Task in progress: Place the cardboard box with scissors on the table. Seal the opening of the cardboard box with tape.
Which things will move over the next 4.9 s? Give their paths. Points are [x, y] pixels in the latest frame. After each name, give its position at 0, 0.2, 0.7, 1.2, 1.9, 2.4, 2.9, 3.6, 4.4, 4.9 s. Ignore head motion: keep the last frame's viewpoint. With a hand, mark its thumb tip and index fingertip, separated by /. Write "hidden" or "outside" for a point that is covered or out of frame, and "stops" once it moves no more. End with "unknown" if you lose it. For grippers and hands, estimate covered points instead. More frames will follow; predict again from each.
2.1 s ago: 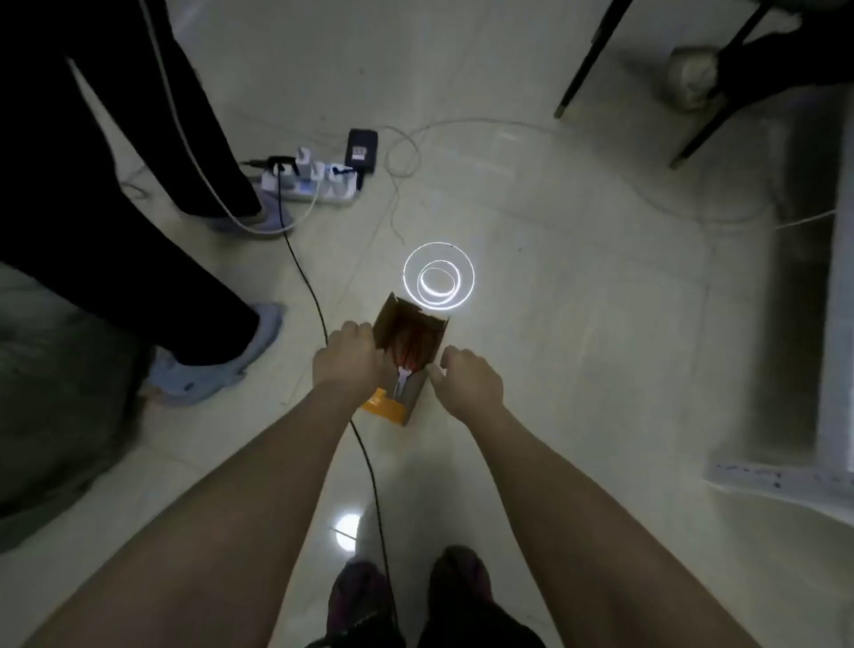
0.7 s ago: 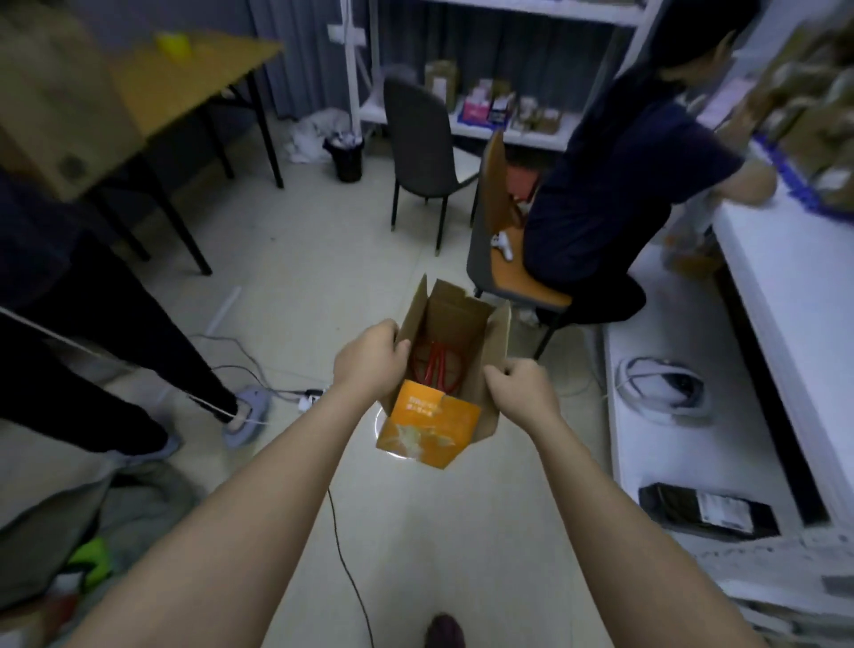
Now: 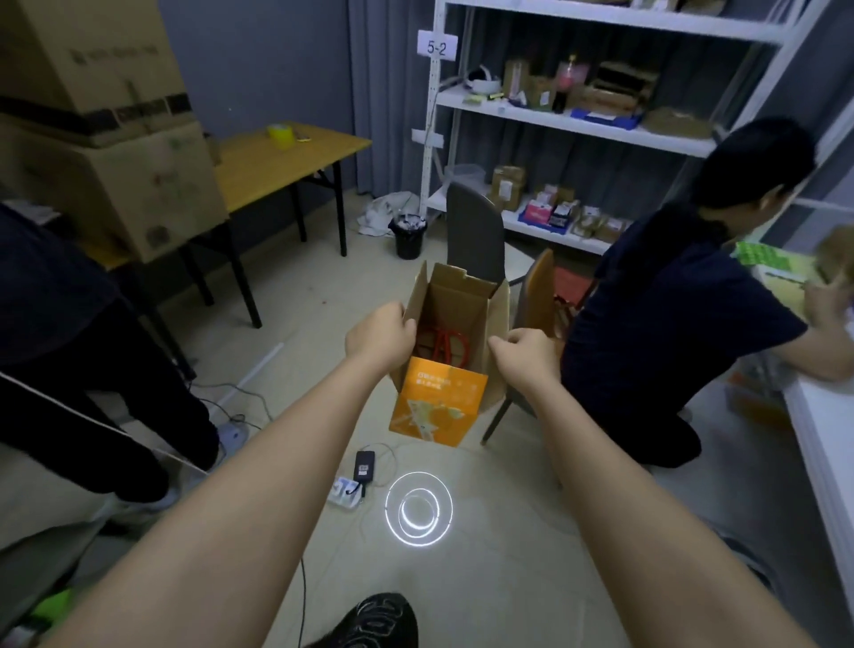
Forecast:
orange cardboard box with red scissors: [450, 354] [438, 321] [416, 251] [415, 199] [407, 166] [376, 137] [330, 101] [256, 61] [241, 111] [253, 130]
left hand: [407, 314]/[401, 321] [399, 284]/[395, 290] [387, 222]/[384, 229] [392, 172]/[390, 179] [388, 145]/[388, 148] [357, 119]/[357, 123] [311, 83]/[311, 87] [236, 45]/[237, 50] [226, 98]/[226, 102] [240, 121]/[240, 127]
right hand: [492, 336]/[502, 357] [476, 299]/[478, 320] [445, 232]/[447, 245] [440, 182]/[442, 193] [425, 153]/[426, 160] [392, 125]/[396, 127] [343, 89]/[350, 88] [268, 49]/[277, 46] [251, 102]/[259, 97] [258, 117]/[268, 120]

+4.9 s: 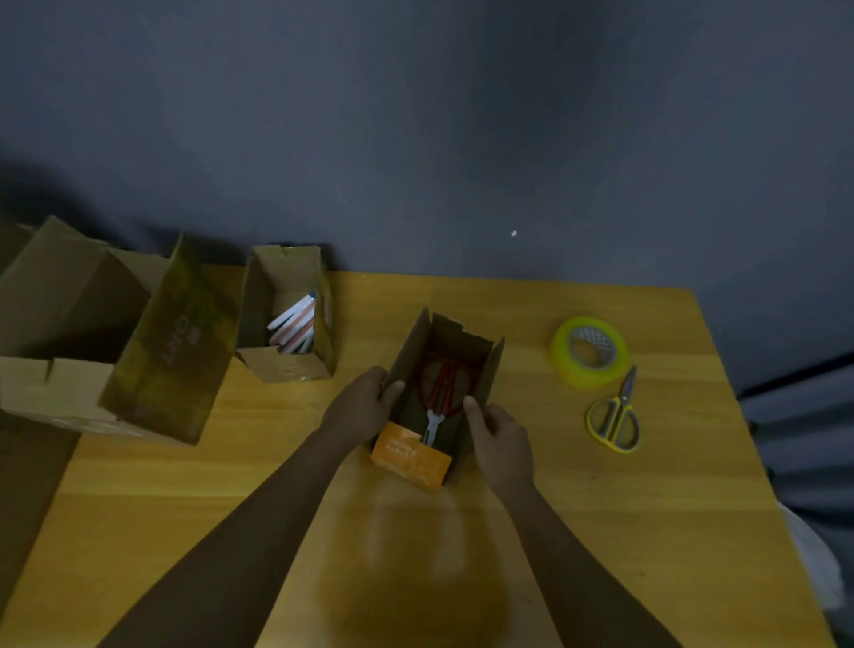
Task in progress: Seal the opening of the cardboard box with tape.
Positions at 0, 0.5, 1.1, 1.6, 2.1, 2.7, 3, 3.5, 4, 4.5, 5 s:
yellow tape roll: [590, 351] [590, 351] [586, 350] [614, 315] [629, 293] [548, 252] [471, 251] [476, 224] [522, 221] [555, 221] [540, 231]
left hand: [401, 380]/[392, 387] [506, 339]/[507, 318] [566, 348]/[563, 337] [610, 312]/[594, 269] [638, 271]/[628, 244] [541, 220]/[506, 207] [441, 223]/[415, 251] [433, 205]/[409, 218] [491, 202]/[452, 208] [535, 209]/[494, 215] [452, 182]/[460, 187]
right hand: [467, 401]/[481, 440] [591, 365]/[575, 388] [593, 381]/[576, 356] [624, 345]/[623, 313] [638, 334]/[646, 291] [578, 297]/[567, 260] [446, 283]/[471, 258] [447, 269]/[486, 222] [503, 289]/[533, 235] [531, 295]/[562, 241] [504, 309]/[548, 257]

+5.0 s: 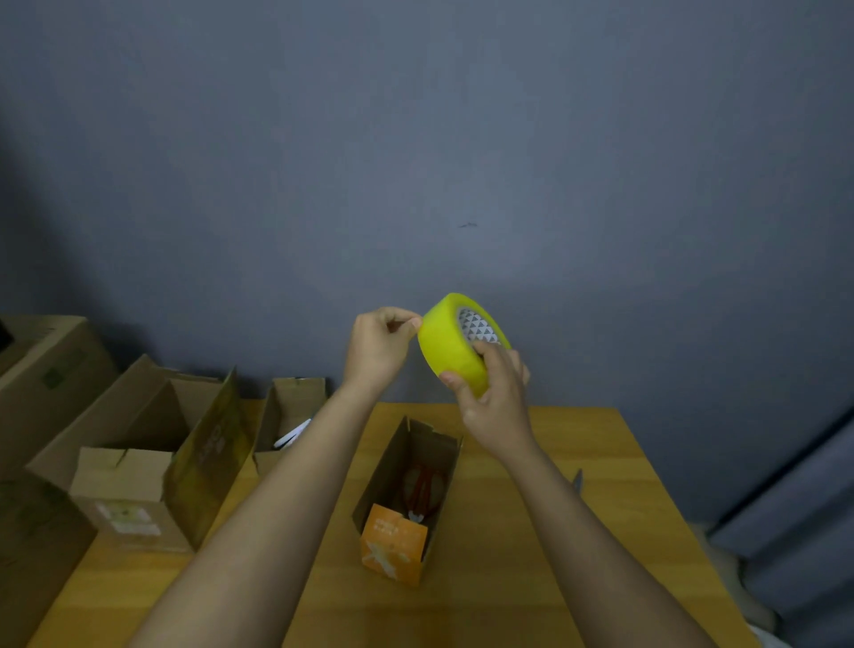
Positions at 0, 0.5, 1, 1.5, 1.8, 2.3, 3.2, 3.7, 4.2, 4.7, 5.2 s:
yellow tape roll: [463, 342] [463, 357] [489, 399] [496, 427] [514, 447] [627, 537] [639, 604] [652, 601] [643, 600] stops
clear tape strip: hidden hidden hidden hidden hidden [574, 476] [564, 594] [556, 592] [543, 581] [528, 568] [528, 568]
left hand: [414, 316]/[419, 319] [415, 335]/[413, 349] [445, 378]/[446, 385] [448, 403]/[449, 411] [478, 418]/[478, 427] [548, 452]/[542, 457] [532, 582]/[528, 596] [523, 568]/[498, 578] [412, 468]/[411, 478] [396, 535]/[398, 516] [402, 536]/[387, 530]
right hand: [442, 372]/[464, 350] [442, 385]/[462, 363] [464, 421]/[484, 404] [465, 440]/[483, 425] [493, 460]/[513, 442] [604, 502]/[632, 517] [604, 617]/[631, 613] [587, 596]/[602, 565] [458, 467]/[451, 462] [397, 524]/[406, 507] [411, 518]/[405, 529]

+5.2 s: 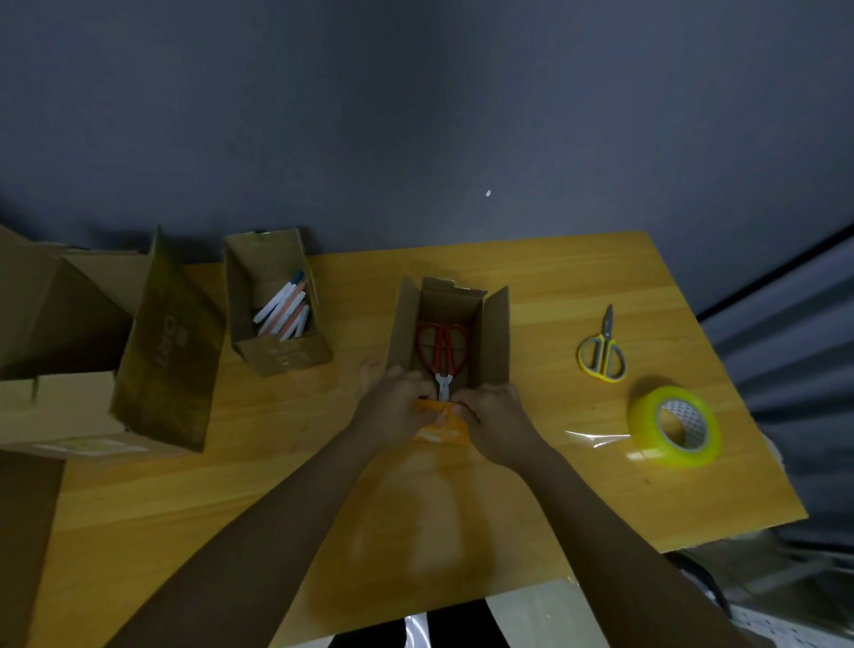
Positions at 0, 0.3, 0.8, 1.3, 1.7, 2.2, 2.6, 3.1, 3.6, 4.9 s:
yellow-handled scissors: [603, 347] [603, 347] [603, 347] [603, 347] [603, 347] [603, 347] [603, 347] [603, 347] [603, 347] [657, 384]
left hand: [446, 416]/[428, 412] [439, 431]/[432, 423] [457, 400]/[450, 410] [458, 398]/[450, 411] [440, 336]/[453, 332] [443, 287]/[437, 288] [442, 283]/[432, 292] [439, 284]/[433, 297] [557, 315]/[571, 283] [570, 424]/[571, 428]
right hand: [455, 396]/[447, 405] [455, 389]/[450, 402] [453, 403]/[454, 394] [471, 408]/[461, 401] [483, 365]/[468, 362] [446, 280]/[454, 290] [446, 279]/[453, 290] [447, 292]/[456, 289] [599, 397]/[594, 385] [651, 396]/[669, 410]

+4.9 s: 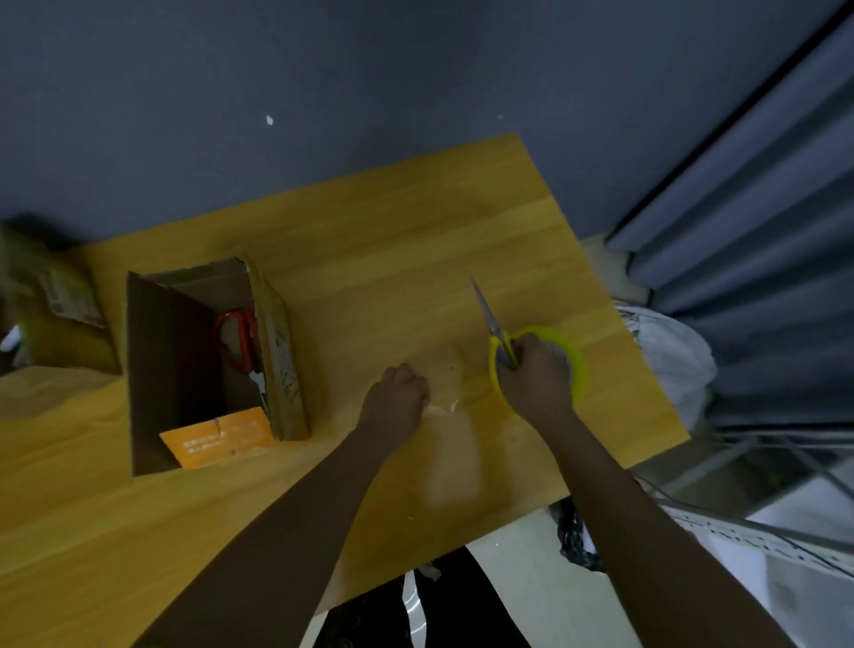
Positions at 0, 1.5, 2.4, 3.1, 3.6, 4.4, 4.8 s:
orange cardboard box with red scissors: [216, 367] [216, 367] [216, 367] [216, 367] [239, 363] [177, 490] [95, 571]
yellow-handled scissors: [499, 334] [496, 401] [505, 435] stops
clear tape strip: [451, 404] [437, 409] [290, 378] outside outside outside outside
left hand: [415, 396]/[422, 398] [399, 369]/[397, 372] [315, 306]/[316, 311] [99, 274]/[129, 264] [116, 244]/[73, 199] [47, 443]/[77, 400] outside
right hand: [497, 348]/[517, 362] [531, 415]/[516, 369] [360, 272]/[368, 280] [152, 236]/[172, 200] [228, 181]/[250, 150] [68, 355]/[68, 309] outside

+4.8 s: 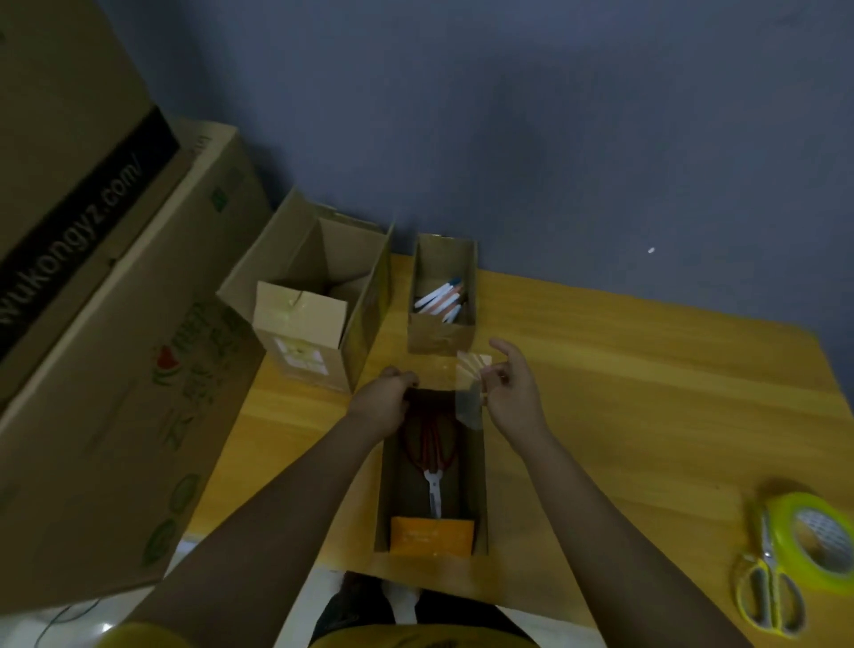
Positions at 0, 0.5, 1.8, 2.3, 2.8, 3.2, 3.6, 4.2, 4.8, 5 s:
orange cardboard box with red scissors: [431, 473] [398, 489] [394, 443] [390, 431] [387, 433] [389, 439] [381, 450] [380, 451] [387, 442] [390, 440]
clear tape strip: [470, 385] [442, 401] [486, 509] [411, 498] [401, 500] [390, 505] [384, 507] [388, 497] [406, 467] [399, 464]
left hand: [403, 397]/[416, 376] [395, 396]/[405, 392] [445, 488]/[436, 500] [399, 493]/[397, 480] [399, 498]/[398, 496] [383, 517]/[403, 480] [379, 521]/[401, 486] [398, 498]/[390, 487] [405, 494]/[398, 483] [405, 495]/[384, 505]
right hand: [491, 368]/[490, 341] [462, 389]/[470, 362] [475, 487]/[482, 423] [418, 497]/[450, 432] [411, 499]/[441, 438] [400, 507]/[425, 450] [393, 501]/[409, 456] [402, 495]/[396, 448] [388, 510]/[419, 419] [397, 502]/[413, 426]

